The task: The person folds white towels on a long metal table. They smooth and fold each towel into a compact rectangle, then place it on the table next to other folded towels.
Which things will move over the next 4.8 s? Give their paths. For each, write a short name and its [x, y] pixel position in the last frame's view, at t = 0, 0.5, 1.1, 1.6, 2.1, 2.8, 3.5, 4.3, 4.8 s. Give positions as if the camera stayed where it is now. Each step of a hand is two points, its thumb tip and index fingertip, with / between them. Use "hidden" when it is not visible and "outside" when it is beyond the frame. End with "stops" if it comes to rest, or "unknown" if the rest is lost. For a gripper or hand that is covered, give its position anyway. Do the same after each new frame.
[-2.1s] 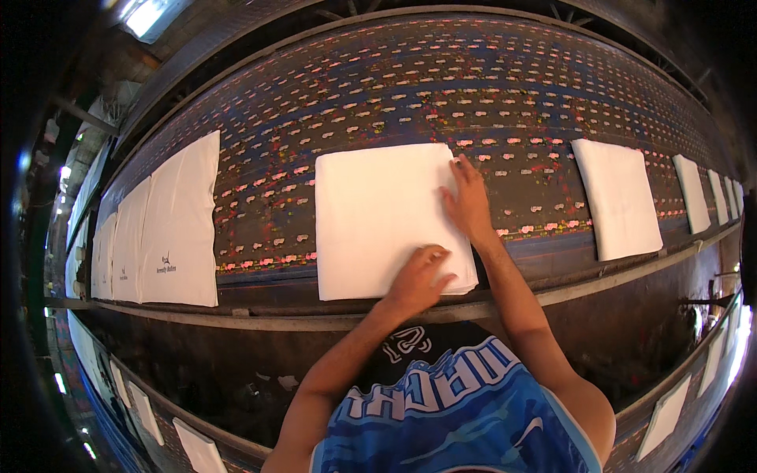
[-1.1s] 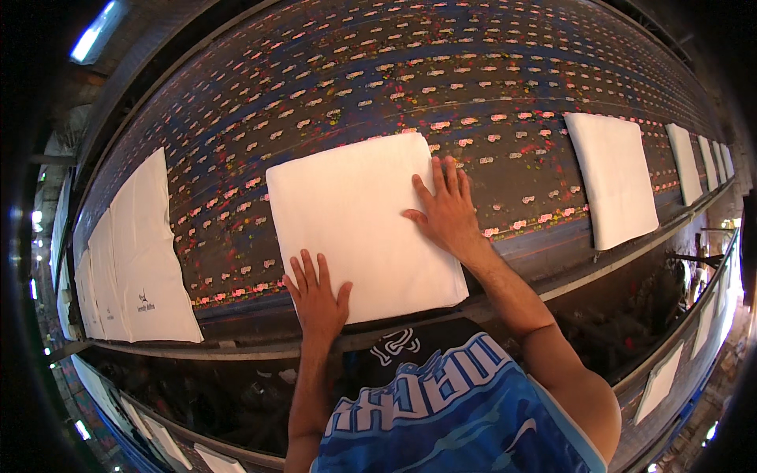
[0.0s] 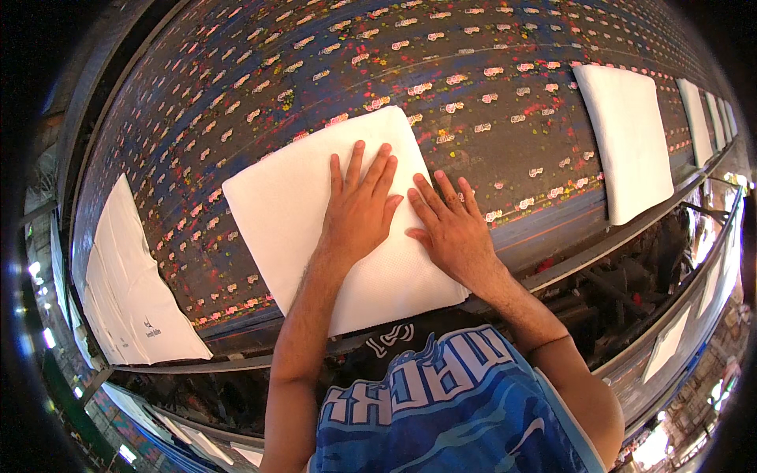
left hand: [397, 198]/[394, 162] [395, 201]/[400, 178] [393, 207]/[400, 188] [388, 207]/[396, 196] [387, 200]/[392, 195] [276, 288]/[255, 280] [304, 321]/[285, 309] [270, 382]/[263, 376] [255, 403]/[251, 399]
right hand: [412, 233]/[414, 194] [412, 233]/[418, 201] [411, 232]/[417, 203] [409, 231]/[414, 201] [404, 223]/[411, 194] [426, 258]/[435, 222] [392, 317]/[387, 305] [296, 381]/[288, 378] [253, 398]/[245, 396]

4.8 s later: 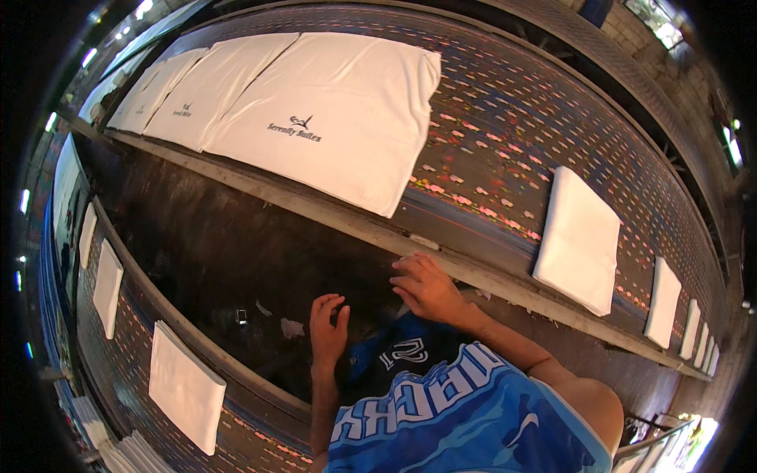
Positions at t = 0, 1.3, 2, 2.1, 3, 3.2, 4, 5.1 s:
left hand: [347, 308]/[343, 299] [265, 220]/[267, 212] [235, 168]/[241, 164] [232, 164]/[237, 160] [267, 108]/[267, 107] [266, 106]/[266, 106] [201, 160]/[206, 165] [277, 85]/[274, 89]
right hand: [399, 293]/[397, 282] [377, 111]/[380, 111] [413, 177]/[423, 171] [408, 182]/[419, 173] [353, 150]/[359, 146] [350, 153]/[356, 150] [344, 164]/[351, 162] [427, 76]/[432, 79]

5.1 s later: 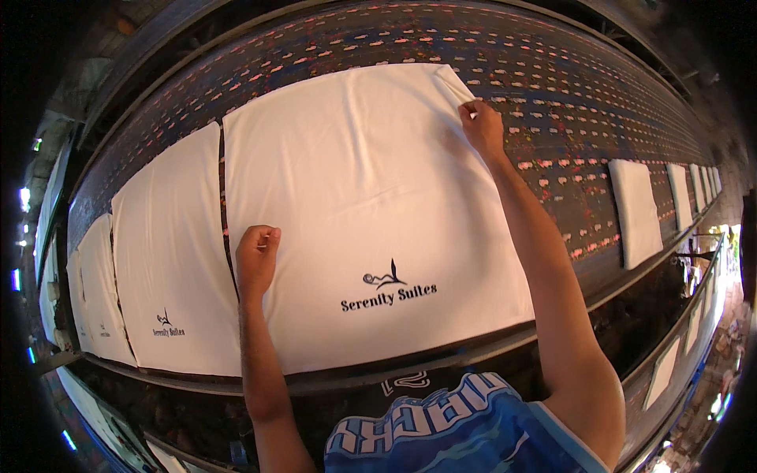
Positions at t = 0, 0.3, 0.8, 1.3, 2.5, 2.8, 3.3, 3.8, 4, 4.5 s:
white towel with Serenity Suites logo: [373, 207] [363, 206] [372, 211] [371, 212] [391, 263] [390, 262] [386, 258] [400, 304] [392, 288] [389, 283]
left hand: [277, 231]/[273, 235] [266, 206]/[260, 208] [226, 132]/[221, 124] [217, 110]/[216, 110] [262, 358]/[260, 353] [265, 359]/[262, 355] [275, 366]/[269, 356] [446, 378]/[450, 356] [447, 321]/[431, 282] [445, 323]/[426, 285]
right hand: [462, 108]/[466, 108] [437, 79]/[444, 69] [484, 56]/[488, 58] [480, 49]/[475, 56] [549, 292]/[547, 283] [543, 293]/[541, 286] [535, 290]/[537, 282] [538, 234]/[522, 196] [519, 189]/[496, 151] [509, 183]/[489, 150]

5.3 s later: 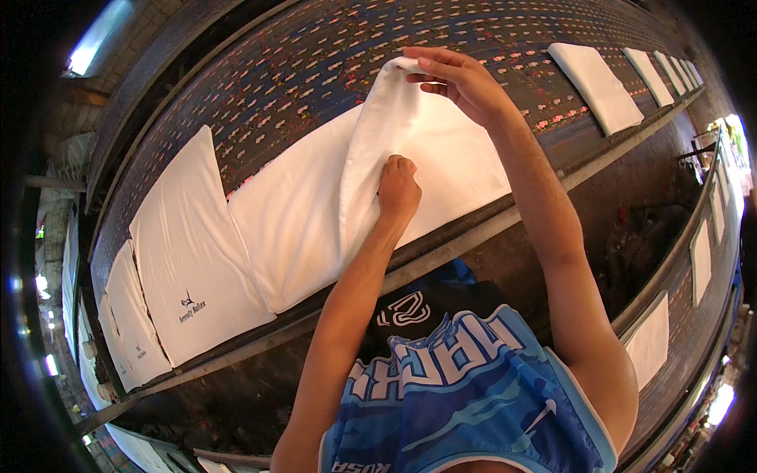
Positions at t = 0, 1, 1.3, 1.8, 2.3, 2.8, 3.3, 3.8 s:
white towel with Serenity Suites logo: [369, 189] [372, 182] [373, 181] [372, 174] [371, 177] [357, 189] [341, 194] [317, 201]
left hand: [411, 172]/[411, 170] [281, 284]/[271, 281] [276, 298]/[263, 296] [280, 277]/[266, 270] [354, 187]/[325, 170] [300, 183]/[270, 174] [273, 190]/[248, 179] [254, 255]/[242, 253]
right hand: [422, 58]/[406, 52] [512, 177]/[515, 170] [521, 175]/[522, 171] [506, 169]/[505, 160] [364, 181]/[356, 153] [379, 144]/[376, 117] [360, 178]/[356, 146] [328, 263]/[306, 238]

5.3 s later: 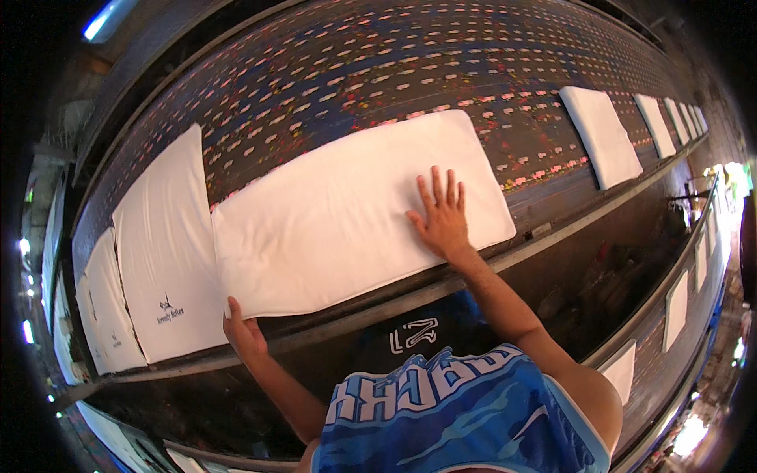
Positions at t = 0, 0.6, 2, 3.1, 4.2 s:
white towel with Serenity Suites logo: [355, 213] [421, 182] [418, 190] stops
left hand: [230, 297]/[230, 291] [465, 197]/[445, 171] [406, 231]/[375, 211] [401, 310]/[377, 287] [296, 412]/[286, 405]
right hand: [409, 213]/[421, 175] [490, 200]/[485, 179] [436, 171]/[436, 141] [437, 136]/[446, 107] [248, 330]/[225, 321]

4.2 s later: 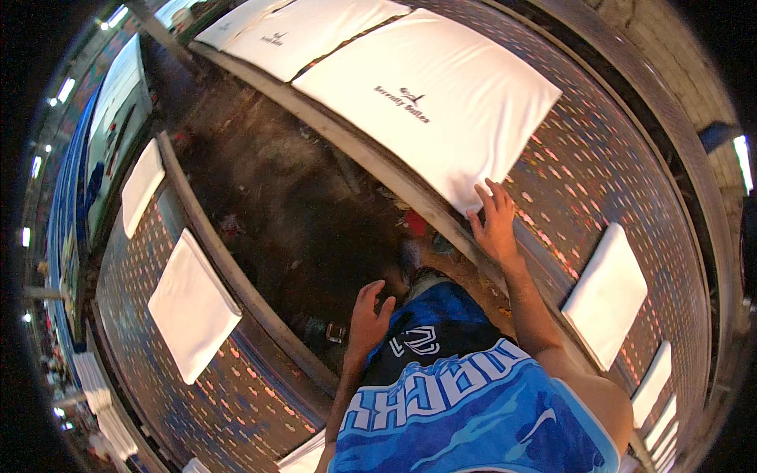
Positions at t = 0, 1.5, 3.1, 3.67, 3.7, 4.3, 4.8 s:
left hand: [392, 299]/[383, 282] [332, 132]/[339, 125] [420, 97]/[422, 99] [411, 89]/[412, 88] [410, 88]/[410, 87] [420, 224]/[439, 234] [385, 136]/[395, 132]
right hand: [469, 212]/[477, 187] [428, 99]/[430, 101] [488, 216]/[491, 223] [504, 190]/[508, 195] [505, 188]/[508, 193] [525, 156]/[531, 159] [498, 186]/[501, 198]

